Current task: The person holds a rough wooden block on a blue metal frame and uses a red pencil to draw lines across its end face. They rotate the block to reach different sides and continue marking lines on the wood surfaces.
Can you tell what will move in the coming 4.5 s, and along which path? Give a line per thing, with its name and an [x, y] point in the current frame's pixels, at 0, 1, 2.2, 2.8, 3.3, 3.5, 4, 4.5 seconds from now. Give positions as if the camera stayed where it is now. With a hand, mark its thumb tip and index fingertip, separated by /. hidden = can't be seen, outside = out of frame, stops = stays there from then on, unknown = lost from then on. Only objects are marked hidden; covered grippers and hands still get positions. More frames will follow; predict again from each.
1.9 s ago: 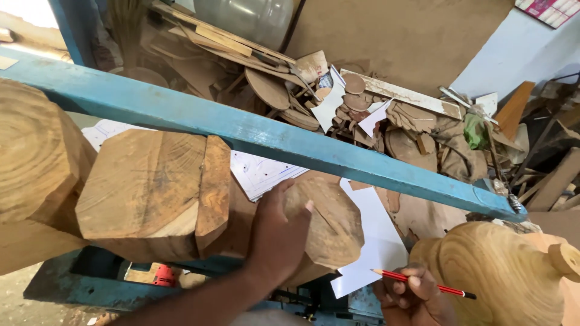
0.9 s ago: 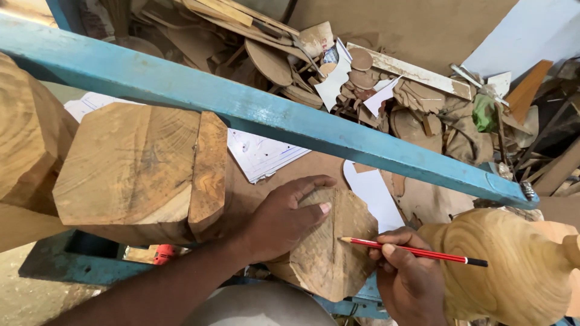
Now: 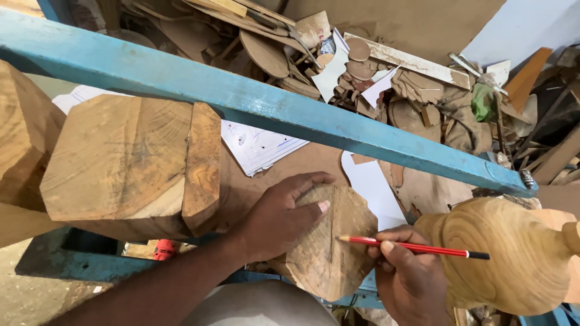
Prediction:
small octagonal wooden block: [328, 241] [322, 229] [321, 272] [319, 274] [320, 278] [320, 277] [319, 281] [318, 255]
red pencil: [414, 247] [404, 248] [415, 272] [416, 275] [416, 278] [414, 277] [412, 282] [412, 264]
left hand: [324, 208]/[335, 184] [338, 188]/[334, 167] [363, 241]/[354, 221] [358, 242]/[354, 218] [357, 245]/[350, 218] [356, 246]/[347, 219] [329, 218]/[319, 228] [316, 213]/[305, 189]
right hand: [387, 248]/[385, 242] [389, 245]/[385, 242] [385, 272]/[385, 265] [386, 275]/[387, 268] [387, 276]/[385, 269] [386, 275]/[385, 268] [385, 281]/[384, 274] [391, 266]/[389, 258]

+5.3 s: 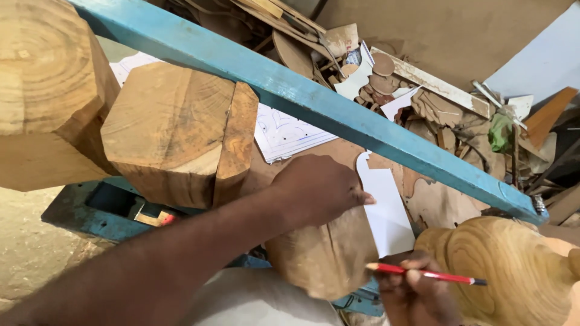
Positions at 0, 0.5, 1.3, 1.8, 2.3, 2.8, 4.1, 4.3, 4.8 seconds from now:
small octagonal wooden block: [322, 245] [320, 263] [320, 265] [319, 264] [316, 262] [317, 254] [318, 272] stops
red pencil: [426, 274] [414, 270] [417, 274] [416, 274] [414, 271] stops
left hand: [372, 202]/[347, 198] [381, 230]/[351, 213] [383, 230]/[349, 212] [381, 225]/[347, 212] [382, 219]/[345, 209] [305, 206]/[309, 206] [355, 244]/[352, 229] stops
right hand: [409, 277]/[406, 269] [388, 272]/[388, 264] [385, 273]/[384, 266] [384, 273]/[384, 265] [382, 269]/[382, 262] [391, 266]/[387, 260] [387, 273]/[385, 264] [383, 273]/[379, 263] [384, 271]/[380, 262]

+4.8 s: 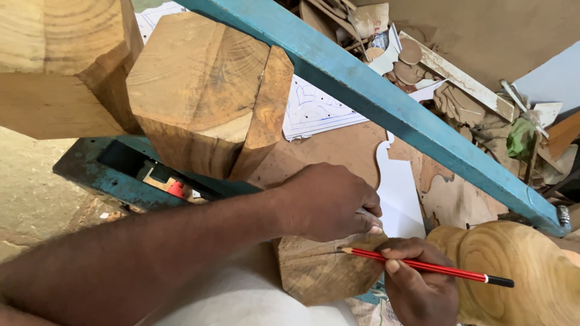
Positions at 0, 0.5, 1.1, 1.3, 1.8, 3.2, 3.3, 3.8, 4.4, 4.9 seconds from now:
small octagonal wooden block: [331, 255] [331, 256] [330, 258] [331, 258] [330, 259] [365, 209] [367, 208] [366, 207] [367, 211] [360, 197]
red pencil: [428, 266] [429, 265] [430, 262] [429, 263] [430, 265] [454, 226] [459, 249] [439, 260] [441, 265] [451, 281]
left hand: [371, 233]/[370, 217] [373, 235]/[371, 218] [368, 235]/[369, 219] [369, 235]/[370, 219] [370, 233]/[368, 218] [345, 229]/[340, 173] [349, 232]/[338, 172] [356, 249]/[341, 182] [352, 252]/[343, 188] [358, 177]/[364, 148]
right hand: [395, 266]/[392, 256] [397, 265]/[394, 257] [397, 265]/[394, 256] [399, 263]/[396, 254] [398, 268]/[395, 261] [443, 217]/[438, 210] [441, 235]/[438, 228] [418, 248]/[416, 240] [418, 252]/[414, 245] [444, 279]/[440, 269]

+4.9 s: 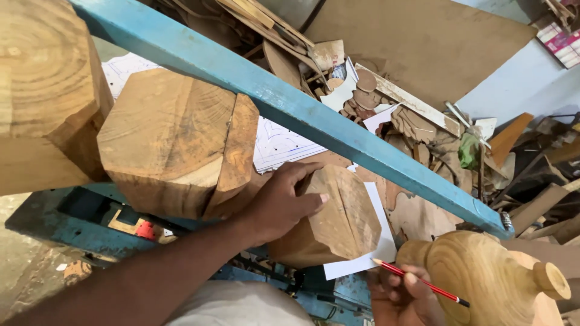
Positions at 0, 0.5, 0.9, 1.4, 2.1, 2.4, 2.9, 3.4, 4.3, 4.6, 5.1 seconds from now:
small octagonal wooden block: [331, 216] [323, 237] [321, 274] [319, 275] [319, 278] [319, 280] [320, 280] [321, 283] [320, 284] [323, 285] [323, 271]
red pencil: [420, 283] [437, 266] [416, 261] [413, 255] [413, 258] [414, 264] [416, 273] [418, 277] [416, 273] [427, 285] [400, 301]
left hand: [327, 197]/[331, 170] [336, 198]/[354, 191] [344, 242]/[368, 241] [342, 241]/[367, 240] [341, 245]/[368, 244] [341, 246]/[368, 245] [343, 245]/[369, 245] [344, 248]/[369, 247] [340, 247]/[365, 246] [330, 249]/[353, 237] [301, 244]/[316, 217]
right hand: [414, 282]/[410, 273] [431, 269]/[426, 260] [399, 273]/[393, 264] [389, 268]/[384, 258] [387, 269]/[384, 259] [388, 272]/[384, 261] [392, 283]/[386, 274] [394, 287]/[388, 278] [385, 288]/[383, 280] [407, 294]/[400, 288] [375, 297]/[374, 290]

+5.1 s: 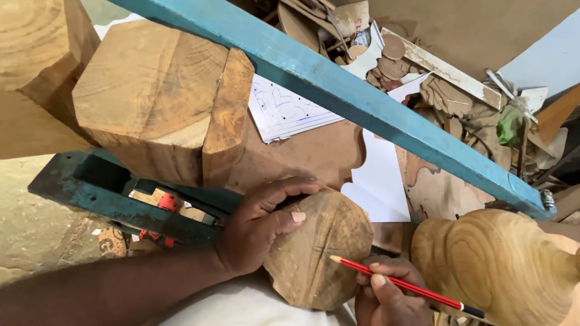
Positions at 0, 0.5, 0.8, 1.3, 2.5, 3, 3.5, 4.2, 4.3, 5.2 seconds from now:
small octagonal wooden block: [319, 248] [315, 249] [314, 249] [314, 249] [319, 216] [323, 185] [329, 184] [323, 201] [323, 200] [324, 206]
red pencil: [408, 286] [406, 289] [404, 288] [406, 290] [419, 174] [432, 221] [417, 255] [411, 252] [408, 260] [406, 253]
left hand: [296, 219]/[315, 191] [291, 225]/[311, 196] [290, 225]/[309, 194] [291, 225]/[310, 195] [305, 272]/[289, 185] [310, 241]/[300, 175] [307, 242]/[298, 161] [306, 266]/[302, 202] [308, 264]/[303, 199] [309, 275]/[311, 209]
right hand: [380, 280]/[380, 272] [375, 285]/[376, 275] [378, 283]/[376, 275] [376, 287]/[373, 278] [401, 165]/[400, 160] [415, 213]/[414, 214] [405, 248]/[403, 242] [393, 242]/[393, 234] [388, 245]/[389, 239] [381, 238]/[380, 231]

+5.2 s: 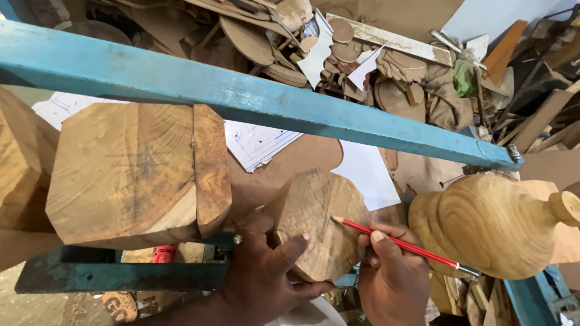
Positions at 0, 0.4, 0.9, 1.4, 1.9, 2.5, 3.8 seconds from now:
small octagonal wooden block: [319, 225] [322, 224] [323, 225] [324, 214] [326, 212] [319, 212] [343, 261]
red pencil: [406, 246] [410, 249] [406, 245] [409, 262] [414, 272] [372, 256] [415, 254]
left hand: [322, 294]/[308, 234] [322, 295]/[308, 238] [322, 292]/[308, 237] [304, 274]/[292, 214] [312, 270]/[285, 203] [302, 278]/[254, 203] [296, 237]/[313, 236]
right hand: [380, 238]/[377, 230] [381, 241]/[379, 233] [373, 246]/[372, 237] [395, 259]/[392, 253] [410, 262]/[401, 271] [375, 266]/[370, 251] [394, 263]/[379, 210]

